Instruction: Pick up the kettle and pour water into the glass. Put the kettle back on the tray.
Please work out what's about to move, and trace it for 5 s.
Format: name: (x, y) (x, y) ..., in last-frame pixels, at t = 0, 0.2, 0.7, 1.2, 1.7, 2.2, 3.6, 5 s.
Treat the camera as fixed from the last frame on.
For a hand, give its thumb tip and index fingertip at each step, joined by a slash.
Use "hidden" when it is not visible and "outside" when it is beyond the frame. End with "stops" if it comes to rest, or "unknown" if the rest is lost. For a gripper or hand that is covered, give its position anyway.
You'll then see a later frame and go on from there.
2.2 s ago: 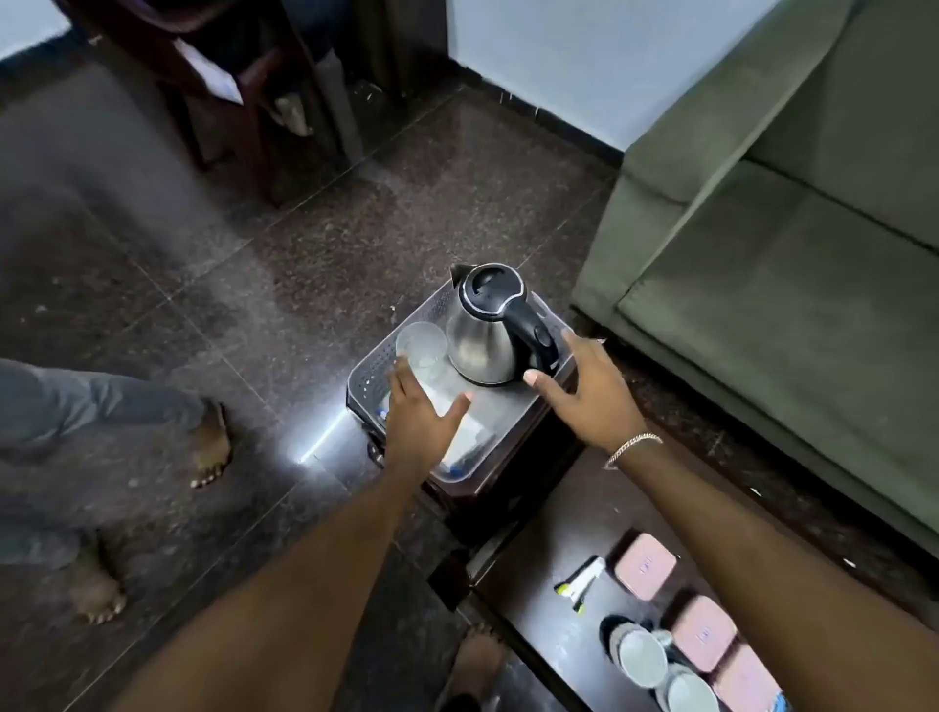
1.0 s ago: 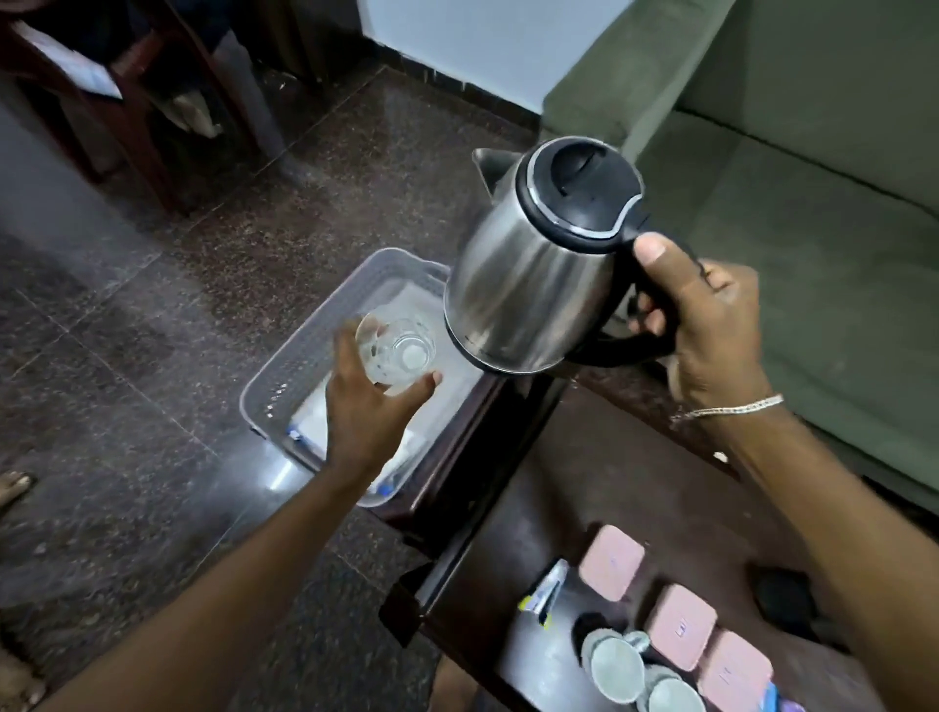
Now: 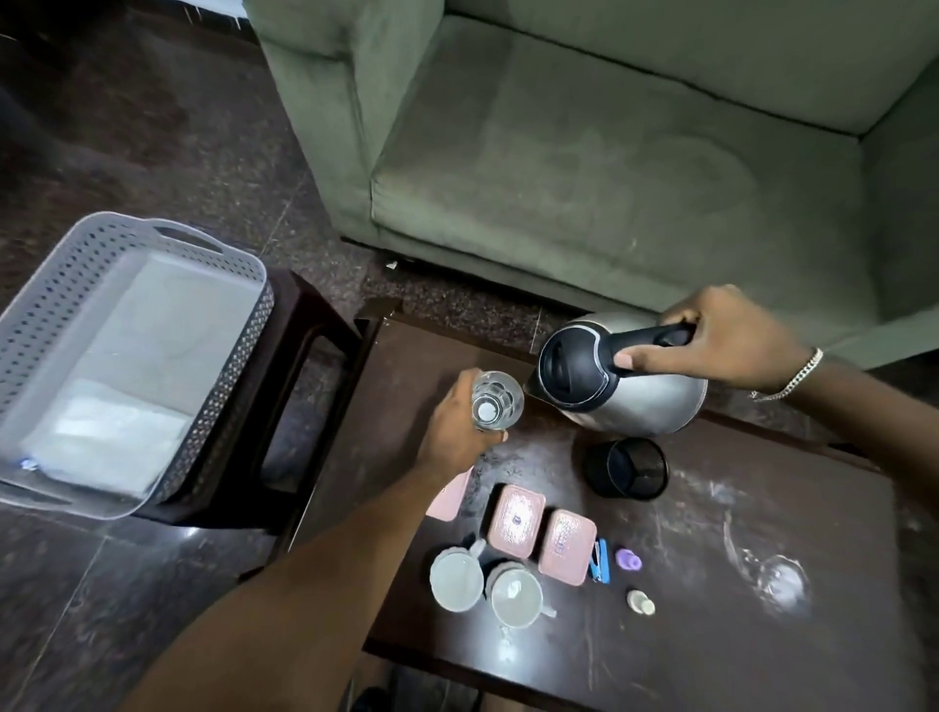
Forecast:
steel electric kettle: (619, 373) (623, 382) (610, 379) (602, 376) (604, 378) (609, 381) (506, 331) (86, 266)
left hand: (506, 439)/(484, 380) (508, 441)/(483, 381) (492, 450)/(467, 376) (482, 445)/(460, 370) (485, 445)/(465, 367) (487, 442)/(471, 377) (367, 378)/(340, 296) (103, 491)/(115, 399)
right hand: (619, 354)/(699, 347) (607, 375)/(686, 357) (577, 373)/(663, 356) (565, 368)/(642, 354) (560, 378)/(631, 353) (560, 381)/(636, 356) (545, 269)/(609, 310) (42, 201)/(165, 239)

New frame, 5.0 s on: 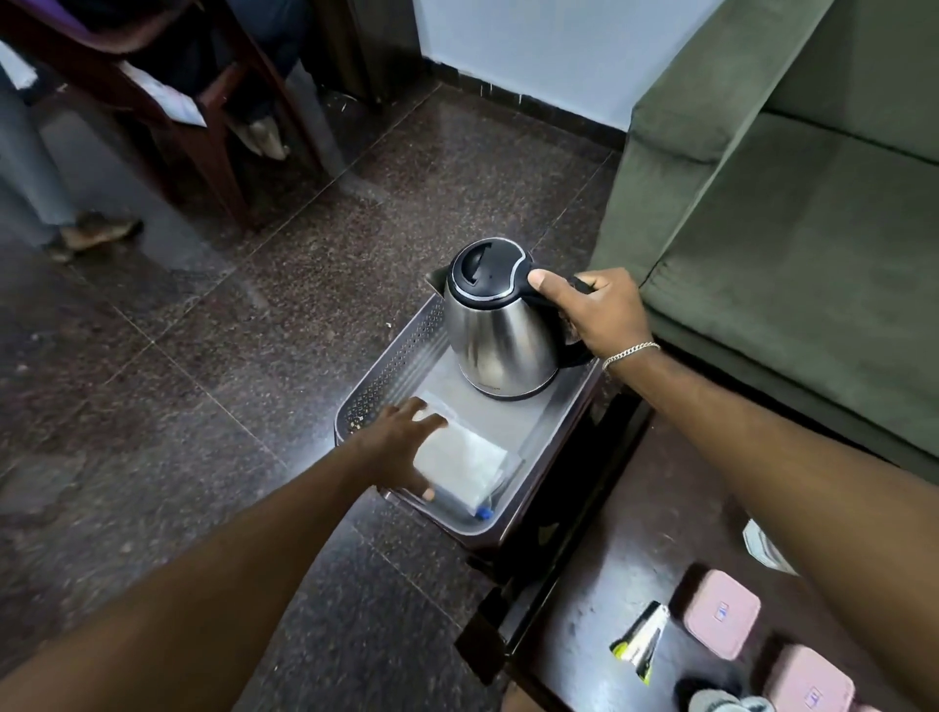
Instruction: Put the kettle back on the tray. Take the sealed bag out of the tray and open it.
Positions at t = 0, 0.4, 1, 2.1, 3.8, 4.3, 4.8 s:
steel electric kettle: (502, 320) (508, 337) stops
clear zip bag with blue seal: (458, 462) (458, 462) (437, 452) (882, 588) outside outside outside
white folded tissue: (461, 462) (461, 462) (437, 452) outside hidden outside outside
left hand: (431, 500)/(443, 418) (424, 498)/(439, 416) (414, 443)/(397, 413) (753, 535)/(760, 525) outside outside outside
right hand: (529, 276)/(589, 317) (552, 296)/(610, 325) (448, 476)/(472, 447) outside/(913, 575) outside unknown

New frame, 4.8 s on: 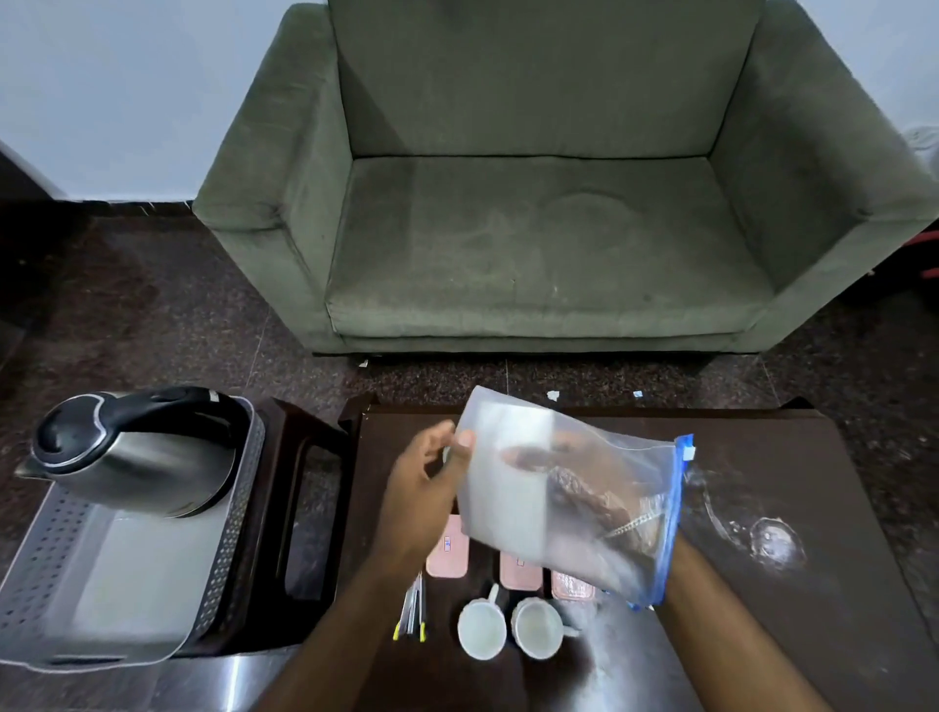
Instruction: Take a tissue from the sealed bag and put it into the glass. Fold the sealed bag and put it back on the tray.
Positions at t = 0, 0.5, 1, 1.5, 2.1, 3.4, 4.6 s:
clear zip bag with blue seal: (572, 495) (439, 462) (433, 462) (449, 469) (460, 468) (500, 441) (252, 549)
white folded tissue: (509, 477) (716, 384) (648, 473) (623, 466) (600, 469) (607, 474) (607, 474)
left hand: (468, 435)/(469, 431) (379, 480)/(391, 483) (389, 481)/(399, 471) (401, 483)/(404, 481) (408, 475)/(411, 479) (425, 459)/(387, 439) (147, 531)/(127, 536)
right hand: (503, 452)/(501, 456) (728, 401)/(738, 395) (655, 485)/(658, 475) (636, 482)/(640, 467) (597, 482)/(603, 481) (569, 378)/(597, 299) (288, 518)/(267, 509)

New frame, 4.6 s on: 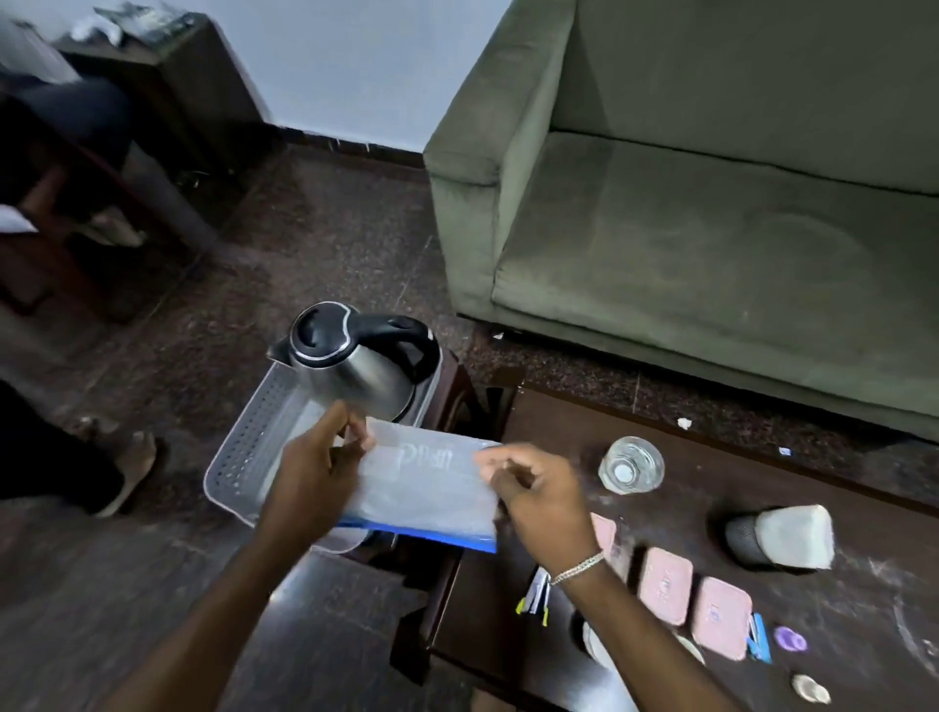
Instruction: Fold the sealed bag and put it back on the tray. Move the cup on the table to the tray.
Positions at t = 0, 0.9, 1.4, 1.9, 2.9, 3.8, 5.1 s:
clear zip bag with blue seal: (423, 484) (325, 493) (332, 486) (304, 481) stops
white cup: (596, 643) (596, 643) (596, 643) (596, 643) (614, 640) (371, 470) (287, 411)
white cup: (672, 660) (672, 660) (672, 660) (672, 660) (671, 662) (463, 469) (354, 449)
left hand: (365, 440)/(358, 441) (315, 516)/(309, 457) (334, 549)/(319, 483) (423, 472)/(418, 433) (627, 700)/(620, 607) (393, 500)/(370, 447) (289, 444)/(275, 377)
right hand: (491, 472)/(478, 457) (357, 503)/(357, 496) (343, 514)/(346, 512) (457, 491)/(448, 470) (664, 707)/(663, 634) (452, 505)/(466, 438) (371, 468)/(373, 427)

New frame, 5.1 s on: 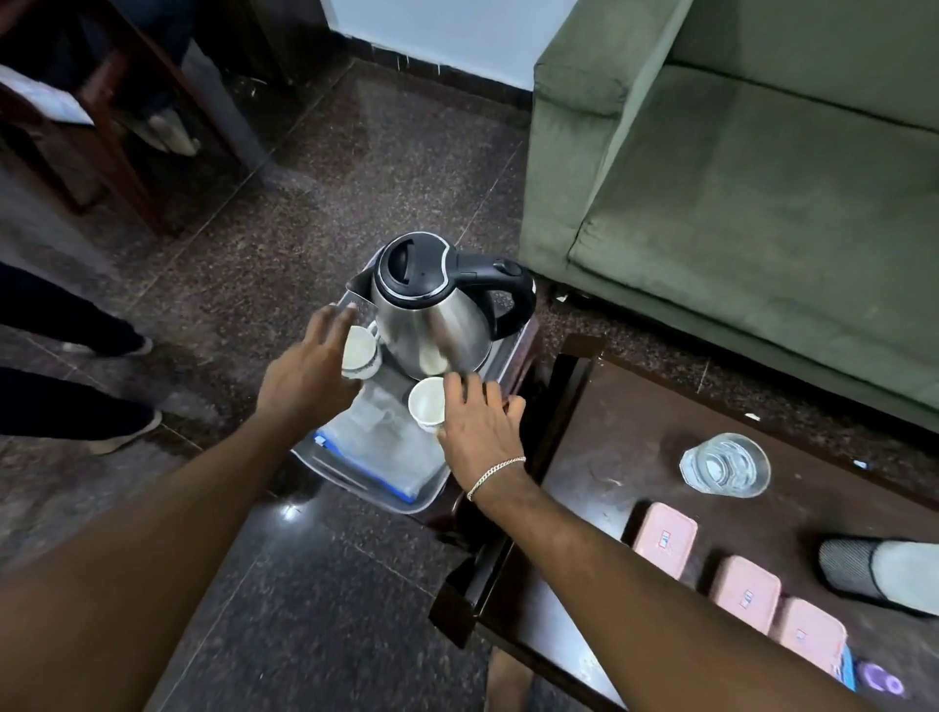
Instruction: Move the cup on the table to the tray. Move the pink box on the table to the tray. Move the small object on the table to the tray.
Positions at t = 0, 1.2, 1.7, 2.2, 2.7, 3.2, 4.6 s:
pink lidded box: (665, 540) (666, 545) (521, 455) (364, 427) (376, 440) hidden (373, 439)
pink lidded box: (745, 595) (732, 581) (622, 507) (406, 456) (411, 461) stops
pink lidded box: (810, 634) (810, 634) (810, 634) (810, 634) (810, 634) (810, 634) (703, 579)
small blue stapler: (847, 668) (847, 668) (847, 668) (847, 668) (847, 668) (847, 668) (781, 631)
left hand: (359, 387)/(351, 312) (642, 579)/(678, 505) (513, 511)/(531, 406) (342, 464)/(380, 390) (360, 475)/(395, 410) (424, 459)/(435, 389) (710, 630)/(745, 532)
right hand: (447, 428)/(454, 383) (732, 631)/(741, 561) (602, 573)/(620, 487) (389, 499)/(413, 454) (428, 493)/(425, 492) (509, 519)/(511, 511) (772, 638)/(813, 684)

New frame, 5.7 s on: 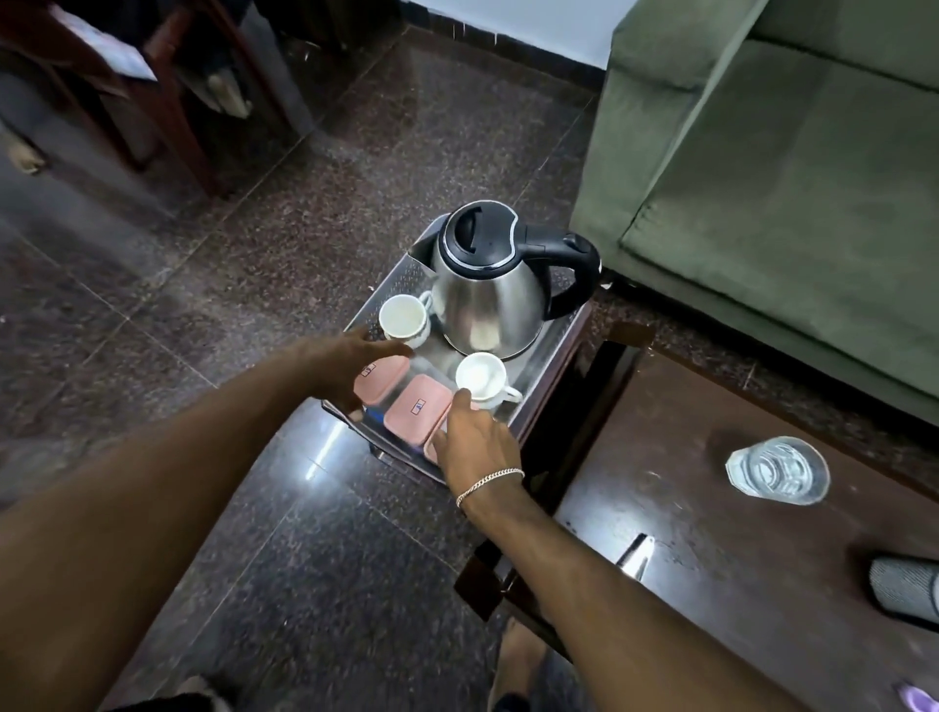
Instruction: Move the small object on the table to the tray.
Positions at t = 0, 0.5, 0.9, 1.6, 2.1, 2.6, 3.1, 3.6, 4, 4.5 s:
bunch of yellow-tipped pens: (635, 558) (635, 558) (635, 558) (610, 506) (589, 463) (397, 392) (378, 371) (357, 380) stops
small purple object: (918, 699) (918, 699) (918, 699) (910, 700) (684, 530) (459, 411) (419, 410) stops
left hand: (363, 424)/(411, 347) (378, 403)/(424, 333) (630, 533)/(622, 490) (664, 588)/(670, 551) (599, 487)/(609, 451) (404, 405)/(410, 359) (374, 386)/(383, 334) (531, 425)/(522, 366) (752, 569)/(743, 486) (821, 667)/(815, 581)
right hand: (440, 429)/(461, 403) (482, 436)/(505, 420) (721, 601)/(736, 599) outside/(921, 700) (687, 537)/(694, 534) (467, 418)/(475, 411) (429, 414)/(431, 400) (583, 478)/(604, 443) (807, 633)/(845, 610) outside

